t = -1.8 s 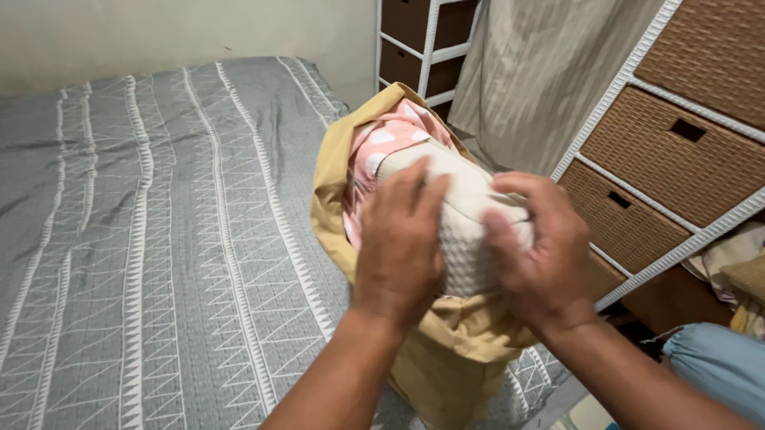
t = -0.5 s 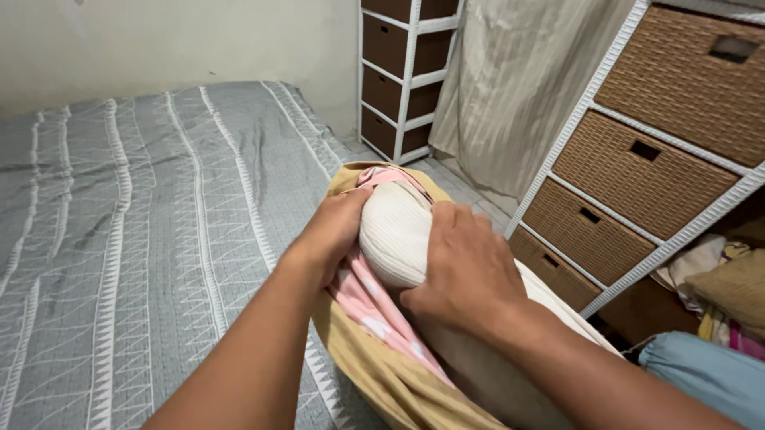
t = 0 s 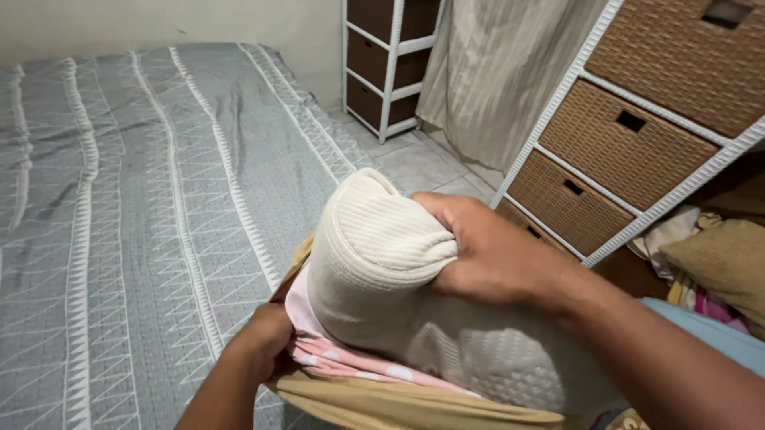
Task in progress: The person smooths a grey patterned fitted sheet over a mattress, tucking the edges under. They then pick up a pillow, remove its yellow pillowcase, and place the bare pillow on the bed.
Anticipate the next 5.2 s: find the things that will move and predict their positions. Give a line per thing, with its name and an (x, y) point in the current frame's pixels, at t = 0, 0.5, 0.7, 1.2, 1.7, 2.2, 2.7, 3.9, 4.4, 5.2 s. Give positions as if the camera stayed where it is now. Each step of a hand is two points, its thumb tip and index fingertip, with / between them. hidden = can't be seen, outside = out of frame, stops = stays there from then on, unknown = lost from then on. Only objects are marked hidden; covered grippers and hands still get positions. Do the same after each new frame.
cream foam pillow: (418, 299) (448, 274) (467, 273) (355, 151) (276, 238) (252, 304) (245, 315) (291, 333) (332, 286) (278, 393)
mustard yellow pillowcase with pink lining: (394, 394) (421, 363) (435, 371) (449, 290) (328, 370) (363, 408) (391, 400) (455, 206) (419, 133) (399, 239)
left hand: (307, 301)/(318, 304) (424, 263)/(467, 142) (451, 284)/(476, 189) (317, 156)/(318, 146) (290, 225)/(270, 205) (218, 228)/(211, 231) (290, 322)/(303, 285) (387, 211)/(371, 223) (329, 96)/(346, 129) (337, 372)/(291, 318)
right hand: (406, 283)/(382, 247) (420, 270)/(424, 185) (476, 289)/(465, 235) (463, 196)/(467, 164) (330, 328)/(320, 286) (333, 356)/(338, 343) (364, 391)/(377, 345) (414, 265)/(476, 216) (453, 308)/(479, 273) (352, 229)/(344, 233)

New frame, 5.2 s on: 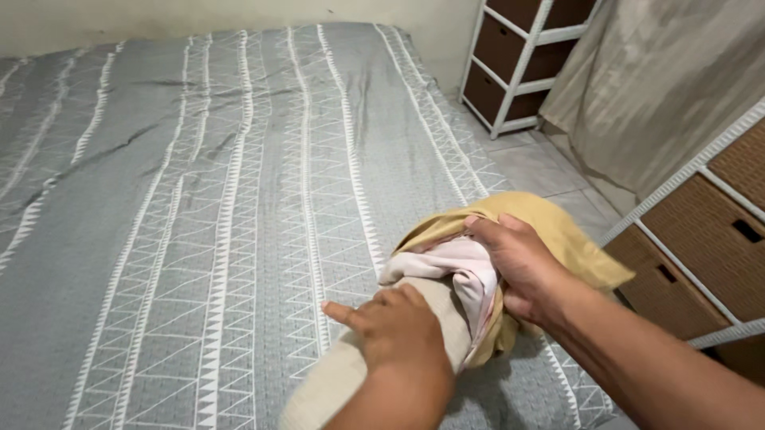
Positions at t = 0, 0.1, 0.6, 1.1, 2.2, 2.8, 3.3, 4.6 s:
cream foam pillow: (371, 358) (365, 360) (311, 323) (322, 324) (331, 317) (336, 298) (332, 252) outside
mustard yellow pillowcase with pink lining: (520, 245) (519, 249) (511, 238) (521, 224) (488, 392) (508, 341) (514, 278) (710, 300)
left hand: (427, 357)/(392, 293) (412, 348)/(385, 293) (398, 320)/(383, 255) (359, 307)/(362, 290) (446, 302)/(421, 262) (490, 286)/(480, 277) (393, 166)/(383, 145) outside/(761, 214)
right hand: (472, 223)/(460, 225) (455, 226)/(456, 225) (400, 278)/(436, 212) (536, 241)/(520, 253) (506, 325)/(489, 316) (559, 250)/(520, 246) (607, 201)/(587, 201) outside

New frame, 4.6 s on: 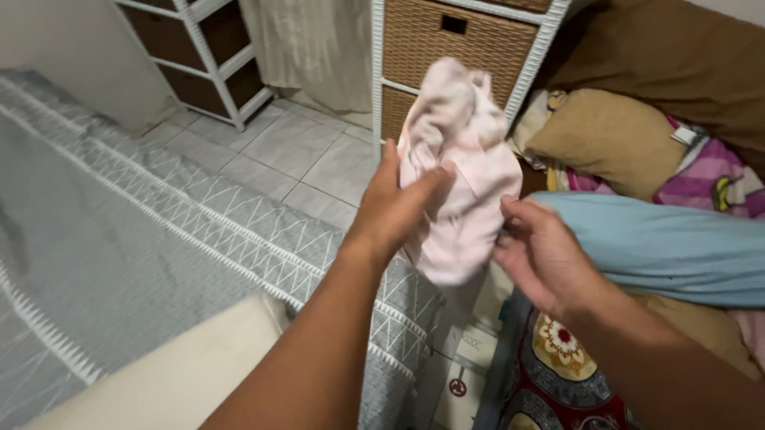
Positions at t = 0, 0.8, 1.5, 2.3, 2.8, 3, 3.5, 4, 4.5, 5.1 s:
mustard yellow pillowcase with pink lining: (457, 173) (430, 251) stops
left hand: (447, 170)/(389, 143) (469, 419)/(434, 335) outside outside outside outside outside outside outside outside
right hand: (502, 195)/(485, 195) (496, 415)/(544, 376) outside outside outside outside outside outside outside outside

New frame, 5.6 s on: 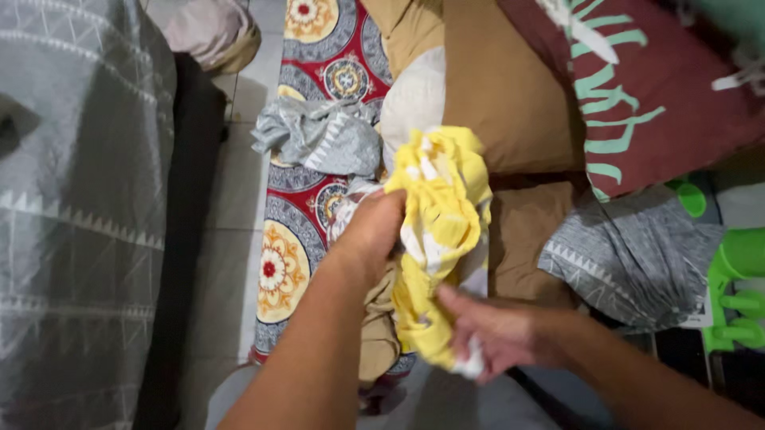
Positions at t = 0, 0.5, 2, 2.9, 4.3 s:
yellow heart-print pillowcase: (440, 239) (379, 271) (415, 314) (409, 325) (409, 325)
left hand: (412, 190)/(435, 195) (322, 185)/(341, 204) (158, 132)/(188, 143) (410, 227)/(406, 187) (327, 137)/(342, 157)
right hand: (447, 292)/(454, 357) (465, 280)/(455, 276) (739, 317)/(668, 303) (509, 296)/(533, 267) (299, 164)/(329, 149)

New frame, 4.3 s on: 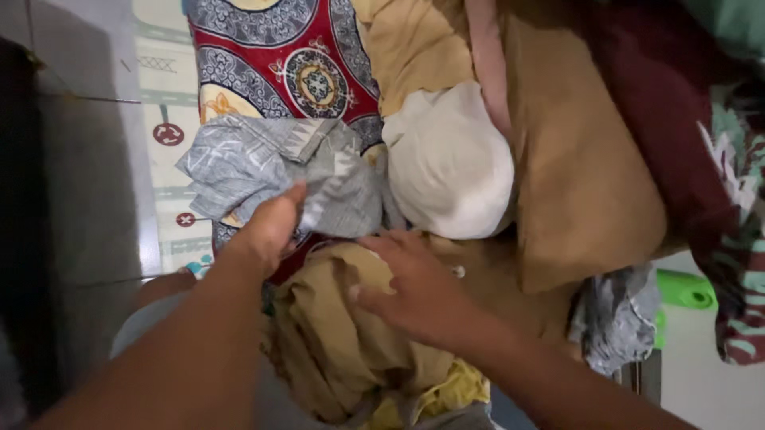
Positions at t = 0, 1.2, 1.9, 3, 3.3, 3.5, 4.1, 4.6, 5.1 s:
grey patterned pillowcase: (285, 173) outside hidden hidden hidden hidden hidden hidden hidden
left hand: (309, 188)/(319, 202) outside unknown
right hand: (355, 294)/(362, 243) outside unknown

